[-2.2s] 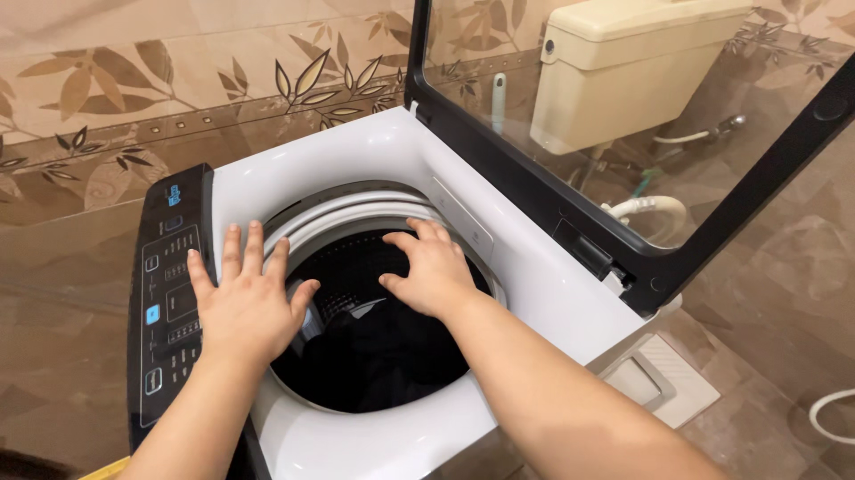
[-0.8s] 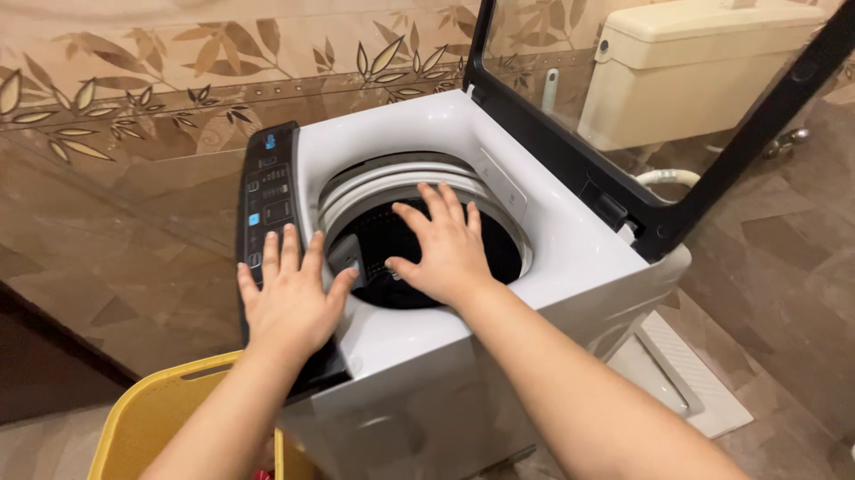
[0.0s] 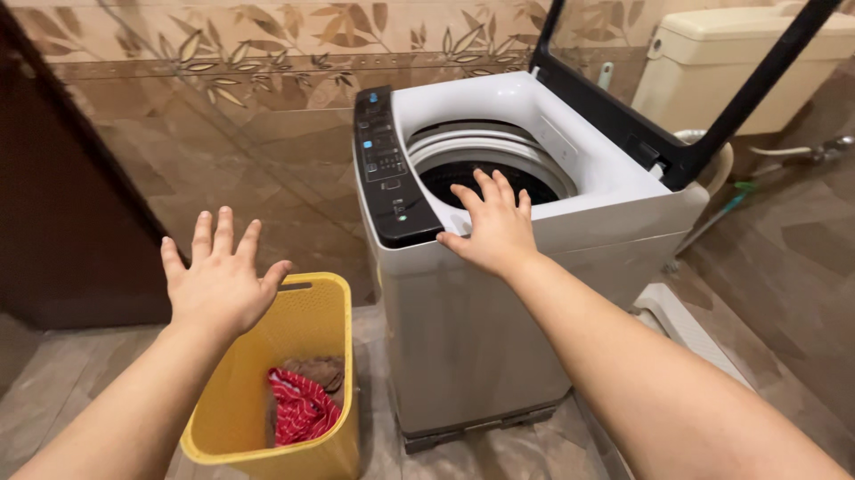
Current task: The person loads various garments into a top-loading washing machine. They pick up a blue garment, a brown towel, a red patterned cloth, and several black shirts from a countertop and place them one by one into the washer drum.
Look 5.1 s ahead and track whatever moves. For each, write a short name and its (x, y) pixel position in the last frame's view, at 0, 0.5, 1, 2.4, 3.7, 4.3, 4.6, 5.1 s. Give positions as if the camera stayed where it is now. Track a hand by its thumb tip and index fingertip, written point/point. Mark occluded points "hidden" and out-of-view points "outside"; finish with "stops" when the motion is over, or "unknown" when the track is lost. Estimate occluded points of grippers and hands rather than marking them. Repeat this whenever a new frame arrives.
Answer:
left hand: (284, 267)/(252, 221) (191, 359)/(131, 314) outside unknown
right hand: (443, 241)/(455, 188) (434, 293)/(435, 228) (404, 382)/(388, 306) outside unknown

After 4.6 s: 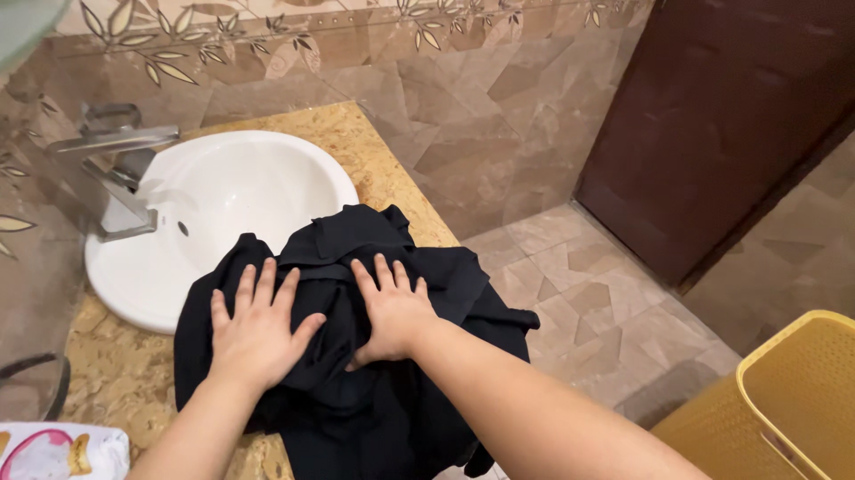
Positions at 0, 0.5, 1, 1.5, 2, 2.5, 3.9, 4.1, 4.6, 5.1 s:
black shirt: (350, 344) (360, 353) (377, 355) (384, 329) (435, 316) (430, 318) (418, 320) (433, 329) (578, 338) (816, 385)
left hand: (321, 319)/(291, 269) (339, 326)/(324, 284) (392, 315)/(370, 273) (405, 206)/(389, 184) (340, 330)/(355, 301) (399, 217)/(402, 204) (448, 312)/(443, 273) (478, 291)/(478, 244) (690, 243)/(704, 173) outside
right hand: (357, 372)/(359, 261) (390, 334)/(384, 322) (392, 214)/(397, 219) (395, 263)/(416, 226) (517, 230)/(528, 208) (469, 255)/(494, 195) (475, 322)/(464, 288) (509, 305)/(499, 270) (742, 296)/(712, 258) outside

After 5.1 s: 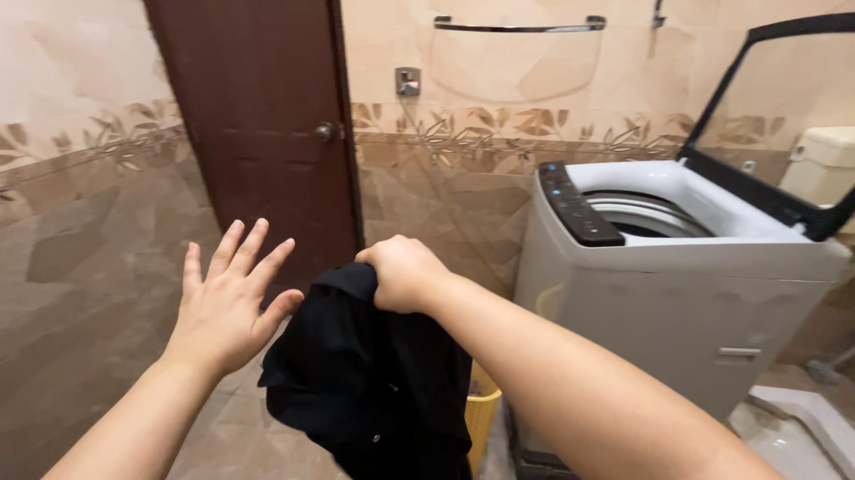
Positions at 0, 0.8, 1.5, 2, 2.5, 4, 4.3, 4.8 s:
black shirt: (367, 380) (544, 278) (625, 211) (676, 193) (687, 214) (686, 230) (690, 231) (692, 256)
left hand: (301, 294)/(288, 242) (506, 222)/(502, 182) (581, 169)/(582, 135) (646, 164)/(643, 128) (694, 202)/(659, 147) (670, 179)/(657, 169) (696, 223)/(664, 191) (672, 217)/(663, 209)
right hand: (385, 292)/(358, 273) (576, 205)/(573, 187) (675, 138)/(669, 127) (722, 110)/(727, 105) (708, 146)/(712, 143) (680, 190)/(676, 177) (686, 183)/(699, 164) (688, 228)/(692, 195)

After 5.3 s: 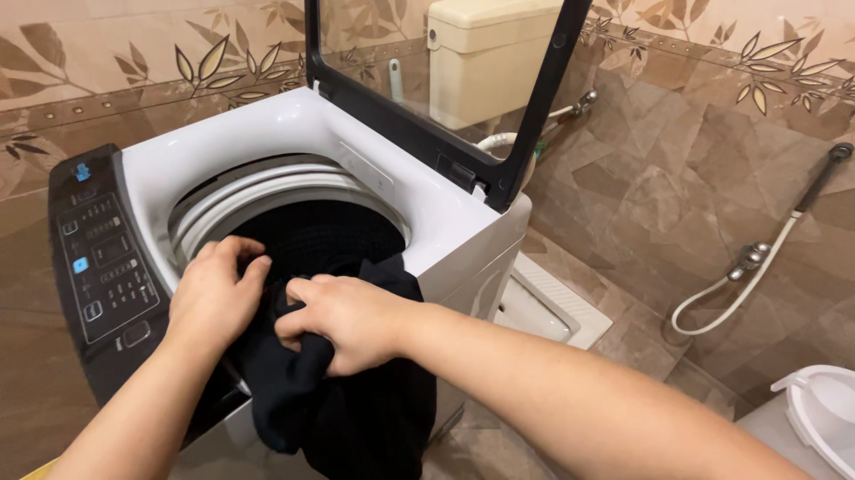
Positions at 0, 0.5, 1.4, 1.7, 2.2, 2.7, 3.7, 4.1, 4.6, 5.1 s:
black shirt: (341, 373) (343, 318) (346, 284) (340, 274) (317, 288) (279, 263) (309, 295) stops
left hand: (263, 261)/(252, 251) (357, 304)/(286, 202) (357, 244)/(297, 189) (329, 302)/(298, 244) (288, 207)/(278, 175) (259, 271)/(224, 202) (204, 272)/(178, 190) (206, 265)/(167, 189) (285, 187)/(248, 107) (384, 97)/(345, 17)
right hand: (317, 373)/(299, 346) (315, 193)/(325, 172) (356, 226)/(357, 183) (360, 191)/(363, 147) (298, 258)/(323, 182) (292, 210)/(317, 160) (310, 216)/(317, 170) (343, 233)/(350, 177) (417, 177)/(428, 109) (472, 105)/(482, 32)

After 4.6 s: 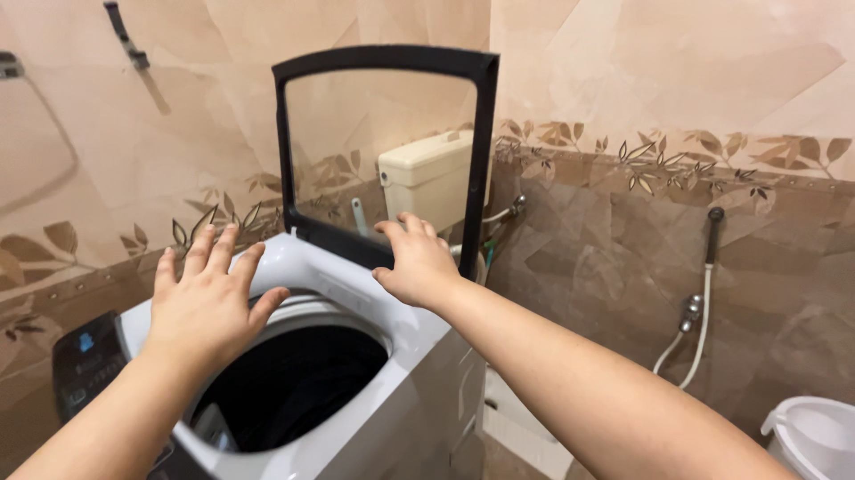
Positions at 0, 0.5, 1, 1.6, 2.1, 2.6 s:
left hand: (280, 292)/(253, 241) (347, 223)/(319, 178) (257, 269)/(214, 223) outside unknown
right hand: (377, 275)/(380, 227) (411, 221)/(411, 175) (347, 254)/(341, 206) (112, 451)/(109, 362) outside outside

